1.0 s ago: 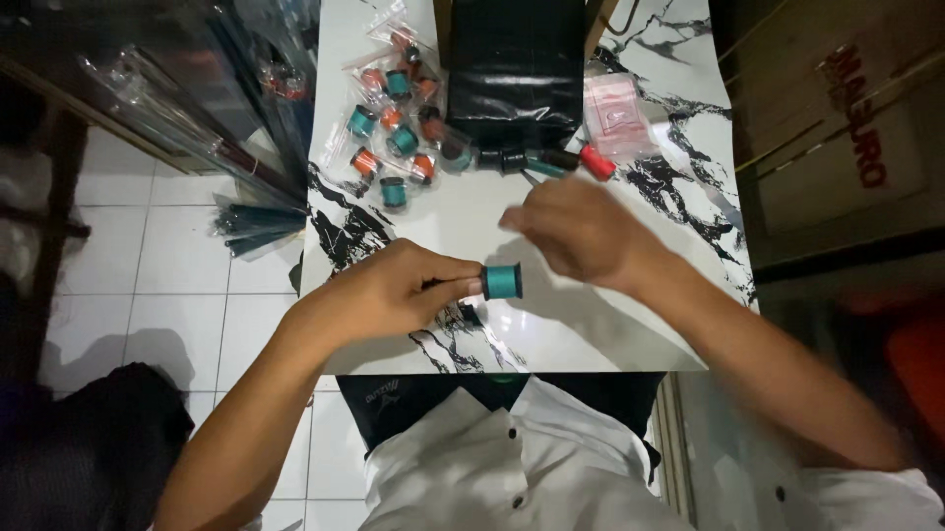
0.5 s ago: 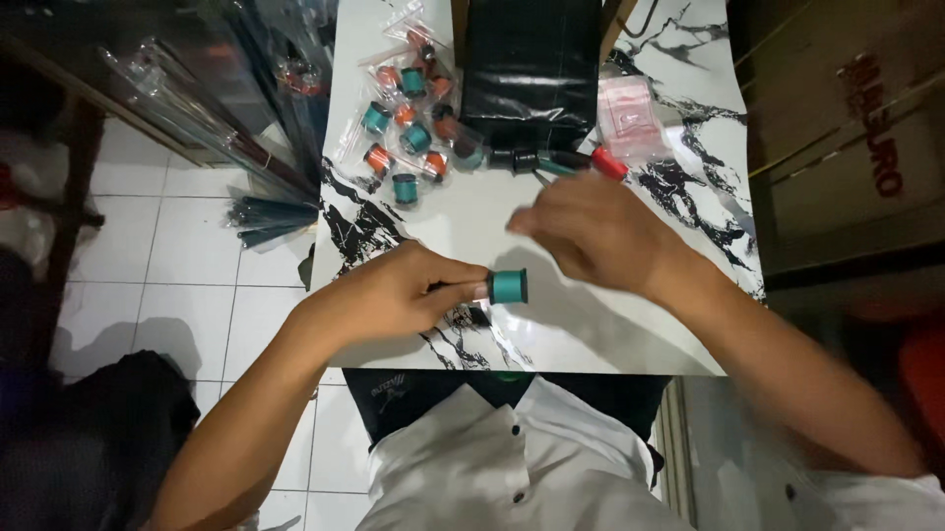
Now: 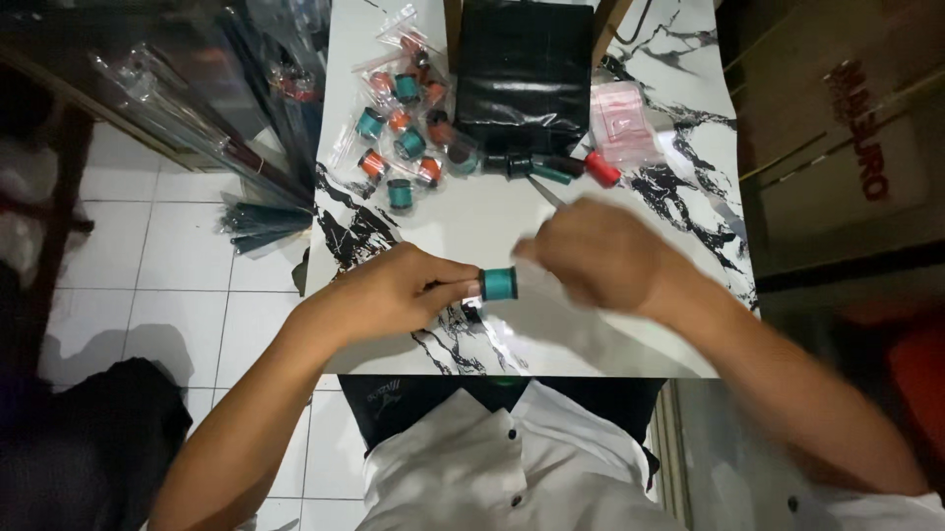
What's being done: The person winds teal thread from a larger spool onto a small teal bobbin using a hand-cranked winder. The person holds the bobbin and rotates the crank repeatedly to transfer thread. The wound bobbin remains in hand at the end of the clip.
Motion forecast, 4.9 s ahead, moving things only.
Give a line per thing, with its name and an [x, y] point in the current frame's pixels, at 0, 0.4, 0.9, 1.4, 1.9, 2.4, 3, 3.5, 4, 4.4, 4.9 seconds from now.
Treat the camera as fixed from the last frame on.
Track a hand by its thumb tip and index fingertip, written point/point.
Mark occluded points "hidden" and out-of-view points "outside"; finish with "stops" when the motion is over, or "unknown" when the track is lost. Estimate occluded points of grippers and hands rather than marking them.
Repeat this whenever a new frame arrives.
small teal thread bobbin: [499, 283] [487, 277] [482, 277] [509, 293] [497, 303] [489, 268] [499, 280] [521, 288] [524, 278] [492, 250] [484, 238]
left hand: [464, 291]/[486, 276] [455, 283]/[476, 276] [453, 286]/[476, 274] [473, 303]/[496, 289] [461, 308]/[485, 300] [459, 277]/[485, 272] [473, 289]/[491, 282] [493, 293]/[509, 287] [497, 283]/[508, 278] [471, 266]/[484, 254] [466, 254]/[479, 243]
right hand: [531, 260]/[533, 261] [516, 322]/[506, 321] [506, 306]/[499, 314] [527, 254]/[514, 259] [529, 247]/[511, 240] [503, 302]/[494, 299] [509, 266]/[499, 264] [530, 236]/[525, 238] [534, 246]/[524, 245] [524, 288]/[522, 298] [516, 284]/[517, 285]

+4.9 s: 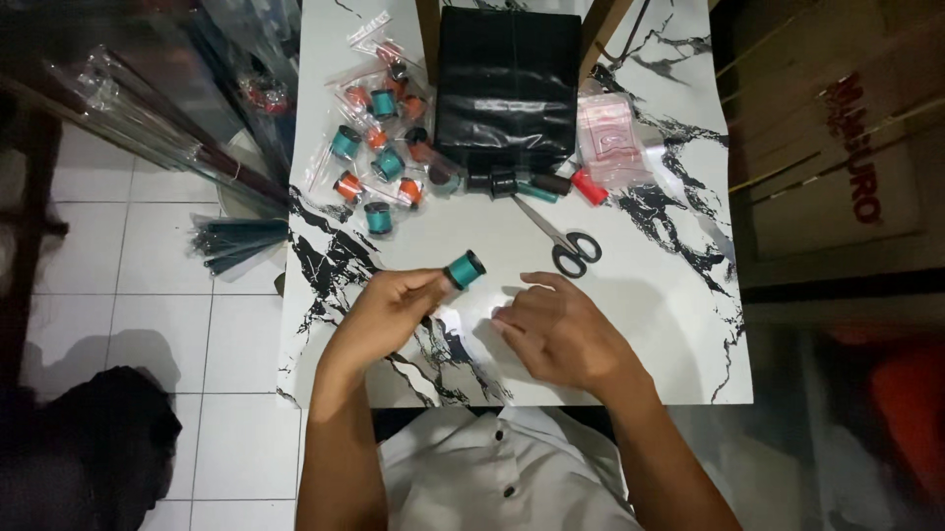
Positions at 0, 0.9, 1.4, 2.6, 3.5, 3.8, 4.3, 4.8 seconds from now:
small teal thread bobbin: [464, 270] [497, 319] [507, 325] [507, 325] [477, 289] [499, 330] [487, 321] [464, 296]
left hand: [445, 288]/[459, 274] [474, 330]/[494, 320] [478, 333]/[493, 326] [484, 333]/[476, 358] [455, 301]/[465, 314] [472, 338]/[496, 332] [449, 327]/[474, 309] [432, 313]/[457, 299]
right hand: [495, 327]/[497, 326] [518, 284]/[511, 278] [523, 289]/[522, 285] [537, 279]/[526, 278] [509, 350]/[496, 346] [524, 262]/[515, 266] [515, 307]/[498, 307] [503, 322]/[498, 329]

